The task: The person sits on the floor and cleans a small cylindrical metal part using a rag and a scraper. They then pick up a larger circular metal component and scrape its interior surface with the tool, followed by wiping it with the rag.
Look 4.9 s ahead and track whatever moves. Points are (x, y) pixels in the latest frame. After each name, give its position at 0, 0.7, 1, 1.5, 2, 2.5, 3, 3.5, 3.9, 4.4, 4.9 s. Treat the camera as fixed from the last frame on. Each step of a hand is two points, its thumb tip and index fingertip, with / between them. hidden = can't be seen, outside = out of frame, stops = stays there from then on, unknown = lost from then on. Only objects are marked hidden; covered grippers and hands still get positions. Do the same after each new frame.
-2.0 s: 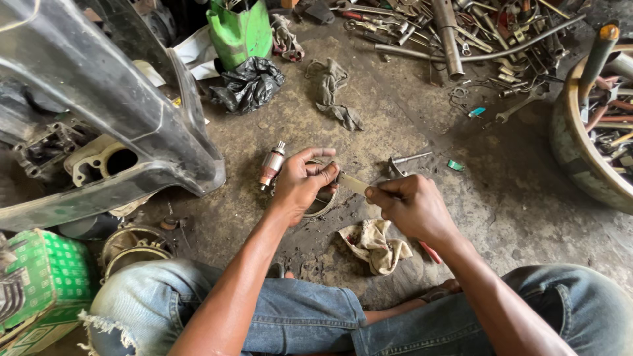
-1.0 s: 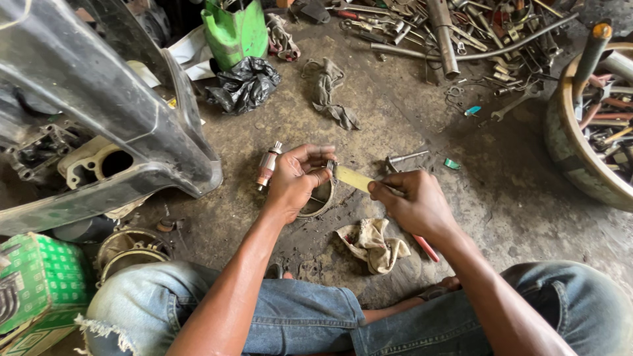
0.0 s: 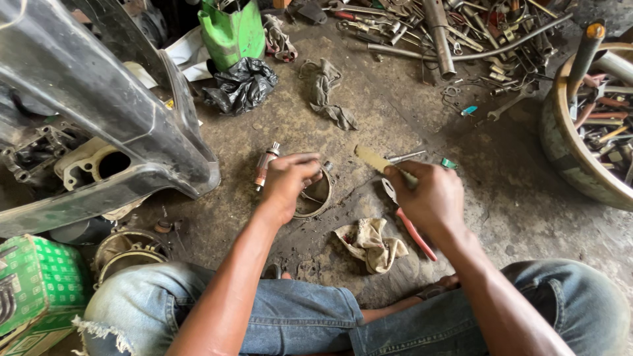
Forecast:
small cylindrical metal part: (325, 165) (326, 159) (332, 167) (329, 165) (327, 164) (332, 164) (344, 174) (355, 182) (327, 165) (346, 176) (359, 172)
flat metal scraper blade: (378, 162) (358, 173) (363, 180) (396, 180) (403, 214) (411, 250) stops
stained beige rag: (372, 244) (372, 244) (372, 244) (372, 244) (372, 247) (375, 177) (358, 183) (350, 191) (376, 172) (355, 209) (372, 201)
left hand: (317, 167)/(319, 157) (318, 162)/(317, 152) (329, 174)/(326, 150) (320, 165)/(316, 137) (326, 172)/(323, 140) (323, 168)/(324, 140) (335, 180)/(337, 158) (348, 186)/(352, 161) (330, 171)/(327, 144) (339, 186)/(350, 158) (363, 204)/(367, 188)
right hand: (393, 174)/(395, 168) (374, 184)/(378, 178) (373, 187)/(376, 187) (381, 175)/(386, 179) (367, 247)/(374, 229) (391, 173)/(382, 163) (367, 188)/(356, 180) (370, 175)/(362, 175) (414, 147)/(398, 154) (373, 173)/(360, 157) (379, 177)/(381, 148)

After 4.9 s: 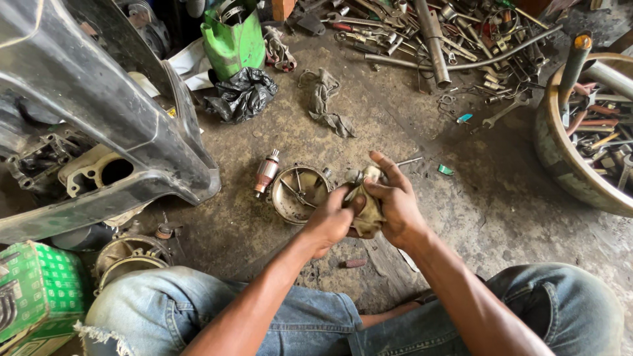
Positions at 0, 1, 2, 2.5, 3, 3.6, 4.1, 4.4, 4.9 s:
small cylindrical metal part: (353, 177) (352, 184) hidden hidden hidden (335, 185) (344, 185) (349, 185) (358, 184)
stained beige rag: (366, 206) (363, 210) (362, 207) (345, 213) (378, 198) (348, 222) (362, 210) (362, 203) (353, 210)
left hand: (357, 208)/(361, 192) (350, 194)/(351, 175) (339, 199)/(356, 187) (341, 183)/(348, 196) (328, 169)/(330, 196) (352, 192)/(343, 180) (337, 183)/(355, 202) (359, 203)/(359, 197) (330, 173)/(350, 203)
right hand: (373, 182)/(374, 154) (372, 198)/(363, 165) (365, 210)/(361, 161) (362, 223)/(336, 172) (405, 184)/(397, 148) (350, 217)/(346, 165) (355, 194)/(365, 168) (368, 176)/(373, 172) (366, 179)/(367, 171)

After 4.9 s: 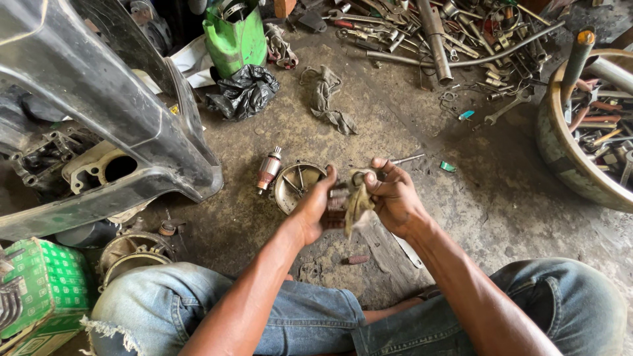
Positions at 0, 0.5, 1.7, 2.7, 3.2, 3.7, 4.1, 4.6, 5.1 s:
small cylindrical metal part: (360, 179) (361, 186) hidden hidden hidden hidden (367, 177) (371, 176) (373, 180)
stained beige rag: (355, 205) (344, 193) (363, 207) (353, 189) (350, 194) (349, 200) (349, 189) (348, 183) (351, 184)
left hand: (332, 167)/(352, 197) (319, 162)/(338, 173) (354, 194)/(339, 193) (347, 178)/(352, 166) (356, 183)/(340, 164) (347, 206)/(351, 148) (347, 200)/(336, 159) (346, 191)/(352, 180) (345, 196)/(352, 177)
right hand: (367, 174)/(368, 166) (368, 185)/(366, 169) (363, 181)/(361, 174) (360, 199)/(364, 180) (357, 200)/(353, 179) (367, 181)/(373, 193) (362, 183)/(362, 176) (366, 193)/(359, 167) (364, 187)/(366, 178)

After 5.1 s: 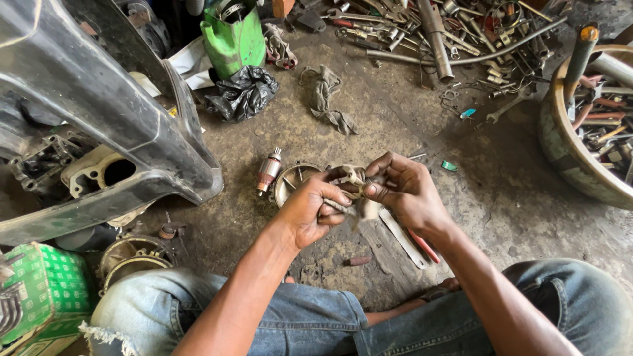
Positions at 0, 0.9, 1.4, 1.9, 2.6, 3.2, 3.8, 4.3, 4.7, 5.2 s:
small cylindrical metal part: (374, 182) hidden hidden hidden (385, 176) (370, 174) (361, 185) (342, 174) (348, 180) hidden
stained beige rag: (351, 186) (356, 182) (353, 189) (337, 192) (317, 184) (332, 187) (338, 188) (330, 185) (354, 188) (354, 186)
left hand: (344, 199)/(352, 179) (351, 211)/(353, 177) (343, 209)/(360, 151) (332, 200)/(336, 163) (300, 173)/(311, 165) (326, 180)/(333, 166) (348, 181)/(342, 178) (326, 161)/(326, 164) (340, 176)/(336, 168) (351, 189)/(349, 184)
right hand: (365, 189)/(367, 180) (366, 179)/(360, 183) (363, 169)/(358, 185) (349, 196)/(352, 183) (384, 157)/(375, 177) (375, 157)/(365, 167) (364, 167)/(353, 177) (353, 202)/(339, 187) (374, 169)/(355, 164) (360, 187)/(359, 174)

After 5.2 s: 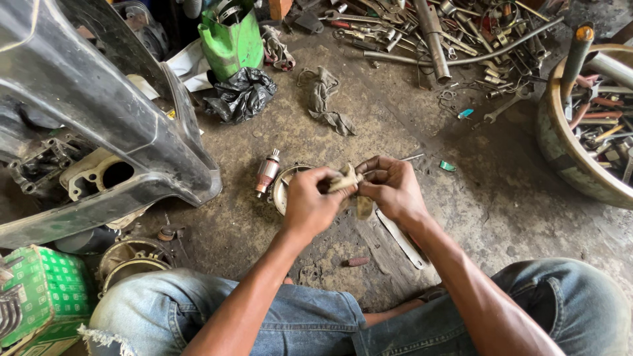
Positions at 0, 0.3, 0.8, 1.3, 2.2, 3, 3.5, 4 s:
stained beige rag: (351, 186) (346, 184) (343, 187) (353, 200) (345, 173) (355, 185) (343, 198) (366, 220)
left hand: (348, 189)/(347, 184) (343, 186)/(340, 178) (345, 198)/(340, 199) (337, 201)/(355, 188) (349, 188)/(352, 196) (355, 197)/(346, 207) (343, 191)/(341, 205) (337, 198)/(351, 183)
right hand: (357, 187)/(356, 174) (358, 185)/(357, 179) (360, 194)/(356, 180) (361, 204)/(359, 207) (362, 196)/(366, 189) (355, 205)/(345, 175) (349, 203)/(359, 198) (350, 197)/(358, 217)

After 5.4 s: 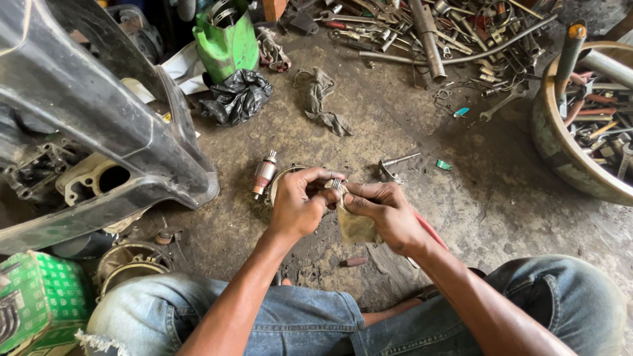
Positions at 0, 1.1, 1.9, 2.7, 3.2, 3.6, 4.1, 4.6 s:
small cylindrical metal part: (335, 185) (330, 185) (408, 167) (401, 169) stops
stained beige rag: (356, 220) (376, 219) (319, 189) (340, 208) (411, 171) (387, 215) (406, 274) (390, 281)
round metal housing cover: (285, 186) (285, 186) (285, 186) (285, 186) (285, 186) (298, 194) (322, 203) (325, 213)
left hand: (334, 192)/(343, 180) (329, 198)/(331, 173) (321, 179)/(320, 187) (330, 192)/(327, 184) (288, 178)/(278, 174) (277, 190)/(264, 181) (303, 207)/(288, 208) (300, 213)/(293, 206)
right hand: (346, 201)/(336, 196) (354, 194)/(356, 196) (397, 168)/(402, 156) (339, 199)/(328, 179) (413, 149)/(403, 151) (359, 209)/(362, 202) (356, 261)/(383, 260) (396, 211)/(400, 213)

